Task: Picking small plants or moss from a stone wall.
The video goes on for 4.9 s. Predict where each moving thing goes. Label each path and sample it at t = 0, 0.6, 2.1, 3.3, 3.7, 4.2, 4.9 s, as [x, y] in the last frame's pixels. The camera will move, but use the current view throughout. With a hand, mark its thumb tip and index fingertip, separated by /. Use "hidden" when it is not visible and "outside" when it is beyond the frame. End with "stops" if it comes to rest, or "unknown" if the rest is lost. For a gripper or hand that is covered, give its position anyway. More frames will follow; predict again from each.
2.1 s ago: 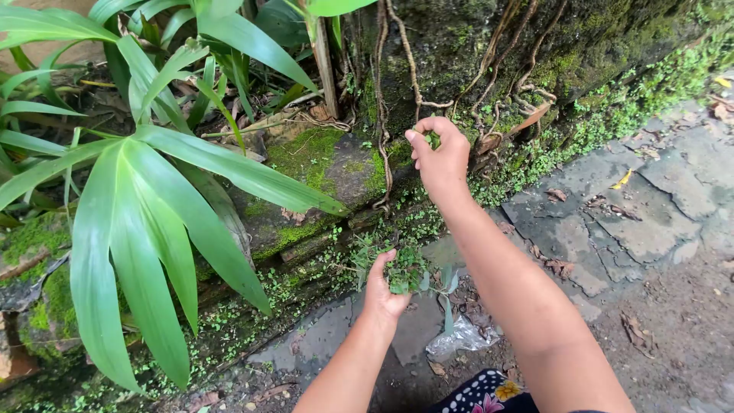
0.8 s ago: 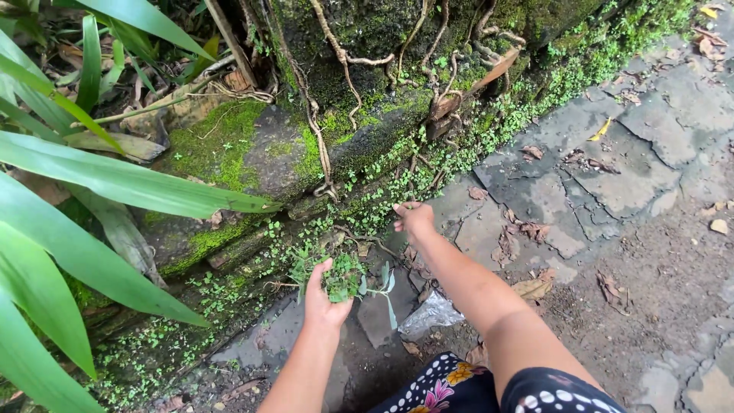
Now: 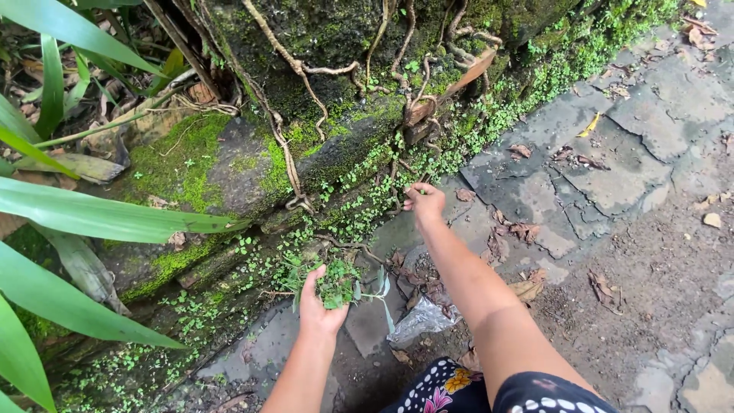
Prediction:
bunch of leafy green weeds: [330, 281] [327, 275] [331, 275] [330, 277] [323, 281] [317, 292] [319, 287]
small handful of green sprigs: [421, 192] [441, 168] [439, 202] hidden [423, 210] [367, 232] [382, 230]
left hand: [324, 268]/[327, 266] [320, 265]/[324, 260] [322, 264]/[326, 262] [322, 266]/[325, 264] [316, 271]/[318, 267] [309, 280]/[312, 278] [310, 275]/[313, 273]
right hand: [409, 188]/[412, 187] [428, 165]/[427, 161] [432, 205]/[427, 201] [403, 207]/[400, 208] [416, 212]/[416, 214] [355, 238]/[361, 239] [372, 234]/[371, 229]

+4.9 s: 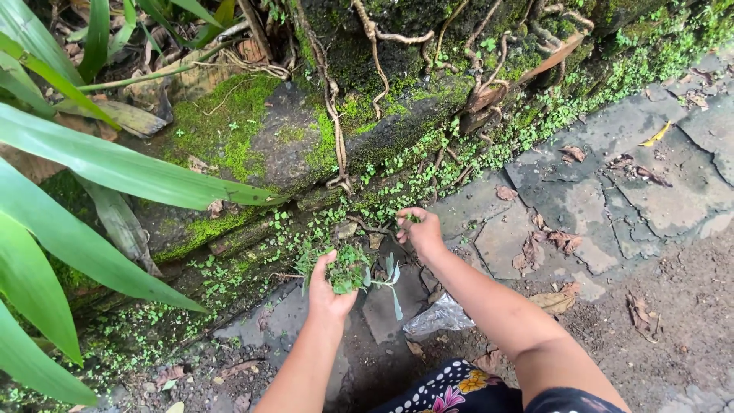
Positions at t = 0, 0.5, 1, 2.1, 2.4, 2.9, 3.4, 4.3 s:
bunch of leafy green weeds: [342, 267] [336, 267] [358, 258] [372, 250] [369, 249] [371, 247] [387, 242] [614, 155]
small handful of green sprigs: [412, 218] [401, 223] [438, 218] [527, 144] [523, 147] [486, 187] [466, 195] outside
left hand: [334, 254]/[337, 252] [330, 254]/[332, 252] [349, 247]/[353, 245] [364, 238]/[363, 236] [365, 235]/[361, 236] [363, 231]/[364, 230] [381, 224]/[385, 223] [597, 130]/[602, 127]
right hand: [401, 220]/[400, 215] [393, 216]/[393, 219] [435, 210]/[432, 211] [513, 137]/[521, 129] [517, 138]/[519, 135] [477, 181]/[475, 178] [461, 185]/[456, 181] outside

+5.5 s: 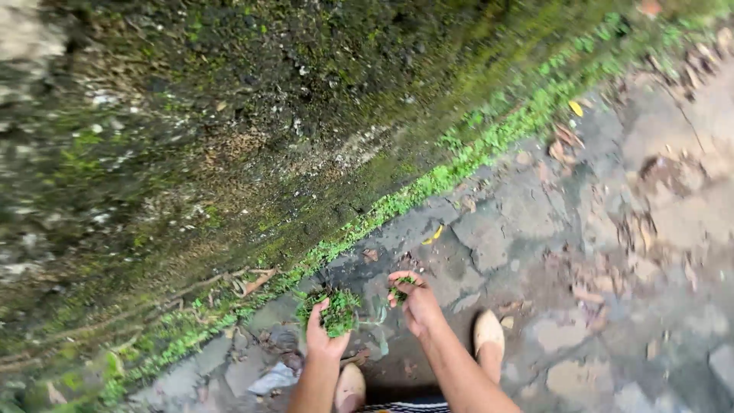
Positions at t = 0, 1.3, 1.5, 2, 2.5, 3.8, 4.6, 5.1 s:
bunch of leafy green weeds: [335, 311] [328, 319] [326, 316] [320, 298] [321, 294] [314, 302] stops
small handful of green sprigs: [401, 287] [335, 251] [342, 259] [343, 254] [335, 264] [344, 270] [335, 273] [354, 268]
left hand: [326, 303]/[328, 301] [322, 317]/[325, 311] [320, 313]/[324, 308] [313, 294]/[316, 291] [314, 289]/[316, 284] [307, 301]/[308, 296] [308, 300]/[310, 295] [311, 296]/[313, 291]
right hand: [398, 285]/[393, 278] [323, 253]/[326, 251] [331, 258]/[330, 257] [337, 251]/[337, 254] [327, 254]/[328, 255] [339, 261]/[340, 263] [326, 263]/[334, 264] [349, 261]/[347, 262]

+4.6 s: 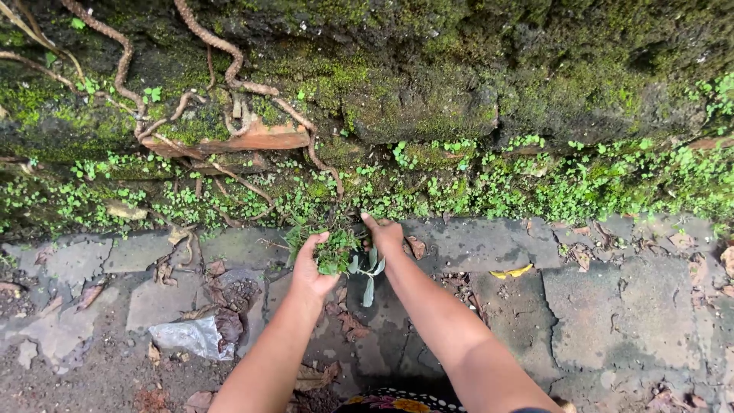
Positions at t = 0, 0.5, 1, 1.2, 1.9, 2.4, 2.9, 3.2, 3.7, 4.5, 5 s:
bunch of leafy green weeds: [331, 249] [338, 248] [340, 244] [341, 244] [345, 240] [357, 237] stops
small handful of green sprigs: [367, 237] [405, 237] [403, 237] [393, 208] [407, 204] [452, 191] [439, 191] hidden hidden [496, 209] [488, 188]
left hand: [326, 237]/[330, 235] [332, 236]/[335, 234] [334, 231]/[336, 229] [334, 231]/[337, 229] [342, 227]/[346, 224] [351, 224]/[354, 223] [350, 219]/[352, 220] [351, 219]/[352, 220] [352, 219]/[355, 219] stops
right hand: [365, 217]/[371, 227] [404, 222]/[400, 224] [406, 221]/[404, 222] [384, 196]/[383, 200] [398, 194]/[395, 195] [435, 176]/[437, 174] [424, 171]/[420, 161] [405, 151]/[403, 144] [417, 176]/[413, 174] [487, 194]/[485, 191] [473, 177]/[472, 179]

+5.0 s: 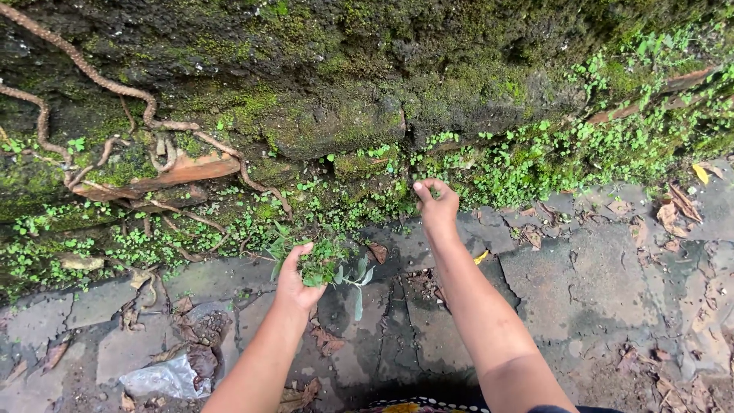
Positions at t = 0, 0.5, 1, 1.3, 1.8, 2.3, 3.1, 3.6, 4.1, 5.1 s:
small handful of green sprigs: [434, 193] [415, 208] [415, 213] [437, 221] [425, 208] [439, 213] [461, 222] [446, 223] [419, 235] [405, 237]
right hand: [419, 184]/[418, 186] [406, 205]/[409, 200] [398, 214]/[413, 201] [426, 216]/[426, 217] [416, 201]/[417, 201] [400, 216]/[402, 217] [459, 213]/[460, 213] [438, 213]/[438, 214] [417, 223]/[418, 223] [399, 243]/[405, 235]

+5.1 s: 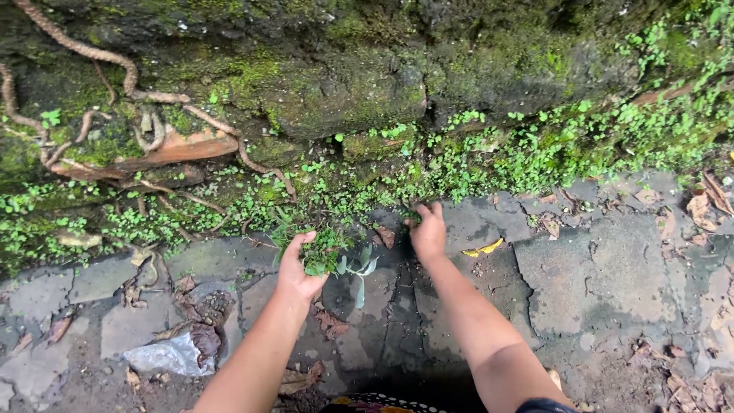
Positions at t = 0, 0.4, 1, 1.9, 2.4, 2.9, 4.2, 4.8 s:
bunch of leafy green weeds: [320, 249] [306, 252] [296, 257] [332, 245] [334, 238] [335, 243] [309, 245] [302, 247]
small handful of green sprigs: [413, 216] [368, 223] [366, 232] [348, 232] hidden hidden hidden hidden
left hand: [312, 238]/[316, 234] [296, 241]/[302, 237] [287, 245]/[292, 241] [326, 223]/[339, 222] [346, 227]/[349, 227] [332, 229]/[334, 227] [303, 235]/[305, 231] [295, 236]/[297, 230]
right hand: [406, 222]/[412, 213] [364, 225]/[363, 219] [364, 233]/[360, 229] [356, 240]/[340, 219] [356, 240]/[345, 231] [426, 199]/[423, 197] [466, 184]/[469, 186] [356, 192]/[355, 198]

